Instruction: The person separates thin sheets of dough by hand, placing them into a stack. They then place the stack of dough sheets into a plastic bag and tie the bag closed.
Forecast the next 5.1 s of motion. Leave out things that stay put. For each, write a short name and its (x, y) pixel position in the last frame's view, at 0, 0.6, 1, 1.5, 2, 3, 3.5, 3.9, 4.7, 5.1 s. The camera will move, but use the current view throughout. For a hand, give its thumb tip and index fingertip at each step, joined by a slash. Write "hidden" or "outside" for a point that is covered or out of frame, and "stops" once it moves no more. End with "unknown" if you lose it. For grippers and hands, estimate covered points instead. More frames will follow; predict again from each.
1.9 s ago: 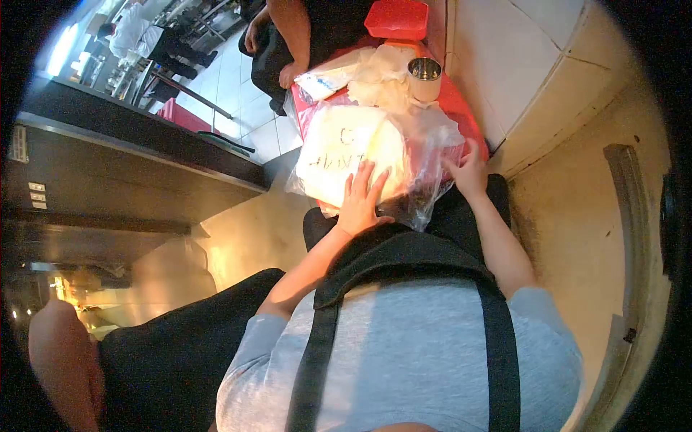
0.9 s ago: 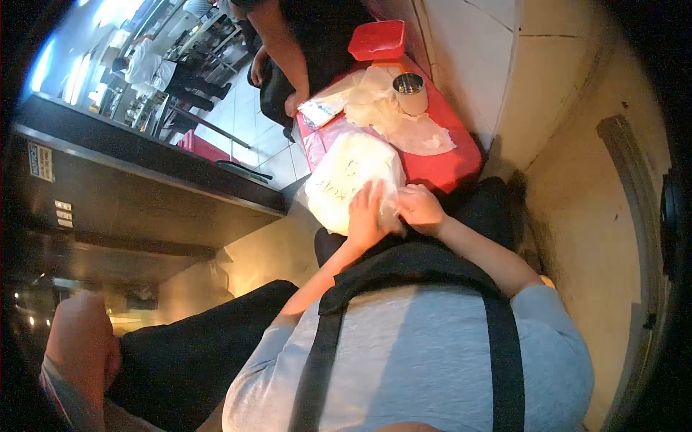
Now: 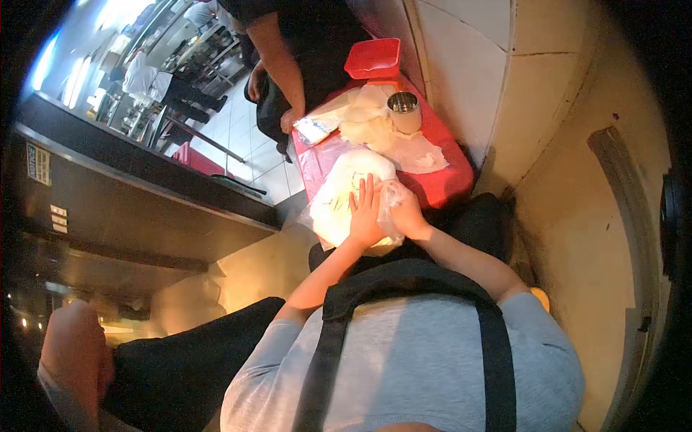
clear plastic bag of dough sheets with black writing: (349, 199) (364, 199) (364, 198) (365, 202) (362, 202) (349, 196) (345, 203) (347, 204) (341, 206) (347, 205)
left hand: (390, 219)/(380, 182) (405, 196)/(408, 181) (410, 203)/(411, 185) (418, 209)/(418, 199) (419, 231)/(420, 183) (403, 203)/(410, 190) (404, 205)/(404, 194) (399, 200)/(398, 196) (401, 200)/(401, 199) (410, 213)/(408, 213)
right hand: (389, 198)/(381, 188) (463, 193)/(466, 183) (413, 214)/(417, 201) (434, 219)/(439, 198) (414, 196)/(413, 194) (480, 164)/(476, 166) (405, 210)/(413, 216) (424, 201)/(427, 212) (356, 233)/(354, 233) (397, 190)/(406, 182)

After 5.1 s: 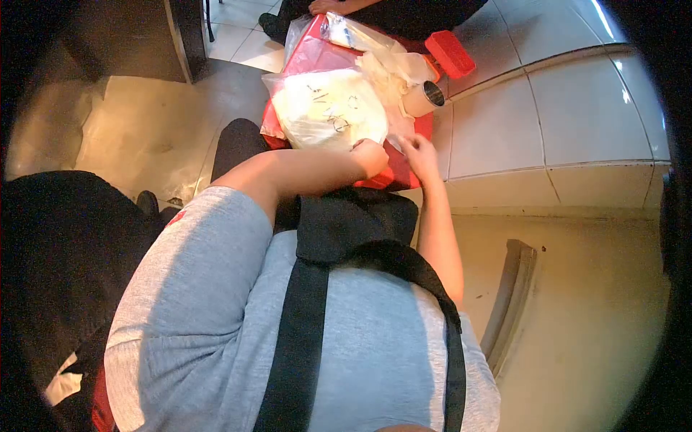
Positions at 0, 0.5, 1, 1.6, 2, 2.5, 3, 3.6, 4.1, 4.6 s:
left hand: (373, 167)/(368, 165) (368, 150)/(374, 141) (367, 159)/(367, 157) (371, 148)/(373, 148) (369, 147)/(373, 146) (369, 148)/(371, 144) (366, 150)/(367, 147) (369, 147)/(367, 153) (370, 154)/(366, 150) (365, 158)/(362, 154)
right hand: (392, 143)/(397, 143) (351, 142)/(365, 116) (369, 140)/(367, 136) (373, 152)/(375, 148) (373, 152)/(377, 149) (361, 151)/(370, 143) (365, 151)/(377, 145) (367, 157)/(371, 150) (370, 153)/(373, 147) (374, 155)/(378, 148)

